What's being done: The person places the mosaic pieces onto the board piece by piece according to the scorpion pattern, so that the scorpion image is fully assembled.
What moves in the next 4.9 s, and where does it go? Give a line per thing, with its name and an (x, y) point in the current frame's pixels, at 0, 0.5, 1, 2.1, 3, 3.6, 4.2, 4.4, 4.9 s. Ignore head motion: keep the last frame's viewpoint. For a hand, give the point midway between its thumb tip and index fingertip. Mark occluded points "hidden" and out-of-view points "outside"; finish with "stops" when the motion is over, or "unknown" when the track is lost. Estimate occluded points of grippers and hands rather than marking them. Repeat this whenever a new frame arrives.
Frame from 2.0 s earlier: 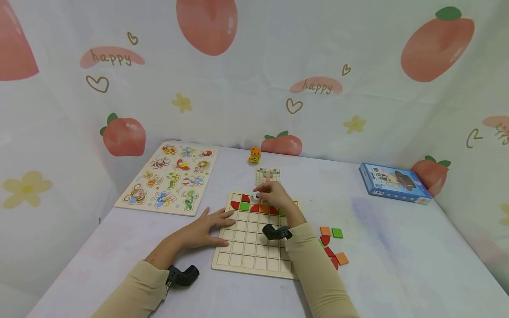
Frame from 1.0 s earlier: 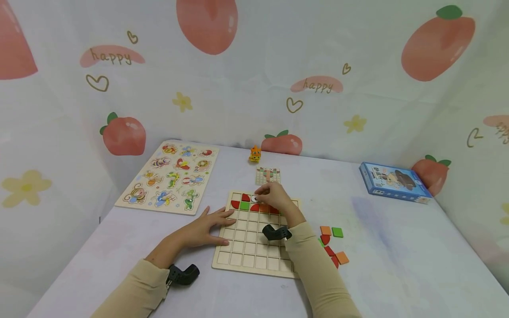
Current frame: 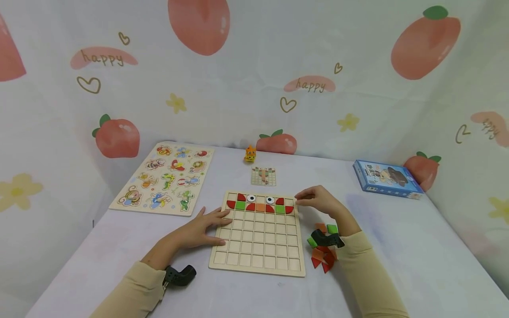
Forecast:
green square tile: (332, 229) (332, 229) (332, 229) (330, 225) (302, 217) (277, 213) (270, 216) stops
right hand: (293, 201) (312, 215) (327, 226) (328, 226) (299, 217) (274, 212) (268, 216) (267, 217) (269, 213)

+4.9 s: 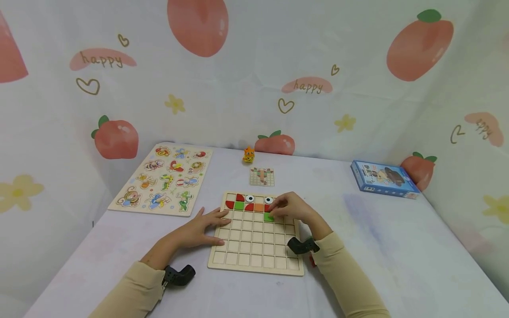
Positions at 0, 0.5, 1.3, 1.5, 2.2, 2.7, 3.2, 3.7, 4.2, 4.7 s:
green square tile: (312, 241) (312, 241) (312, 241) (311, 241) (313, 240) (305, 234) (286, 223) (266, 214) (251, 211) (249, 215)
right hand: (268, 213) (289, 216) (308, 238) (310, 241) (312, 243) (303, 234) (282, 223) (264, 213) (250, 210) (247, 214)

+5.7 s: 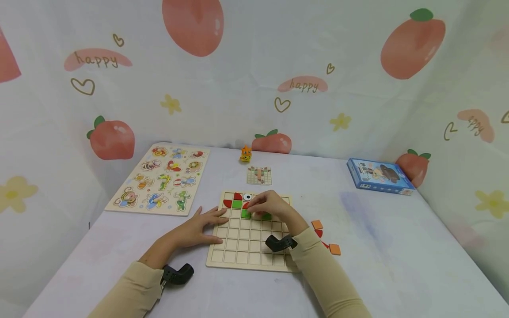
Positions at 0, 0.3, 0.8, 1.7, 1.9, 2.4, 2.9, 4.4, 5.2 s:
red quarter-circle tile: (322, 246) (322, 246) (322, 246) (322, 246) (322, 246) (321, 245) (321, 245) (281, 226) (266, 225)
right hand: (245, 210) (255, 205) (279, 207) (314, 232) (318, 240) (319, 247) (319, 247) (277, 225) (264, 224)

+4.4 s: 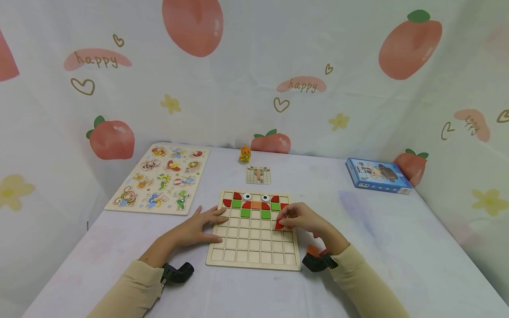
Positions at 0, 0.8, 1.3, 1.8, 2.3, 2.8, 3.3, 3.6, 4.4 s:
red quarter-circle tile: (280, 225) (266, 224) stops
right hand: (276, 223) (264, 223) (263, 223) (270, 219) (290, 217) (308, 225) (313, 234) (312, 236) (310, 231)

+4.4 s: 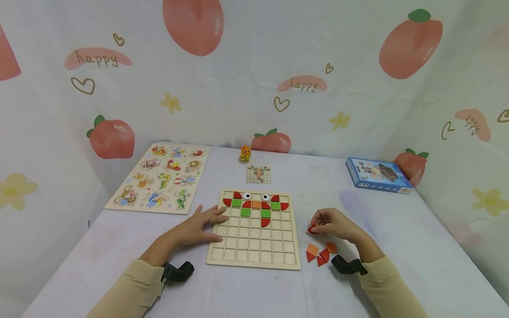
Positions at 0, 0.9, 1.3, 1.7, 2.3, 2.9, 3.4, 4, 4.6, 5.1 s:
red quarter-circle tile: (312, 229) (271, 216) (252, 217) (246, 220) stops
right hand: (310, 230) (267, 215) (250, 217) (243, 220) (243, 221) (255, 218) (281, 221) (307, 223) (328, 242) (329, 250)

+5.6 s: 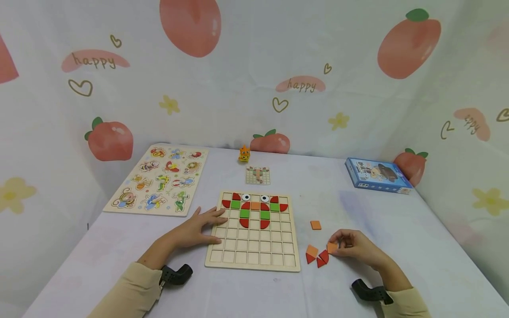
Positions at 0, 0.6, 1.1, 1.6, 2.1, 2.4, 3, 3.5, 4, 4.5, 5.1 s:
orange square tile: (332, 248) (330, 246) (313, 232) (291, 219) (270, 213) (259, 210) (255, 214) stops
right hand: (330, 250) (327, 246) (310, 230) (287, 218) (266, 212) (257, 210) (252, 212) (252, 213) (268, 205) (293, 209) (309, 220)

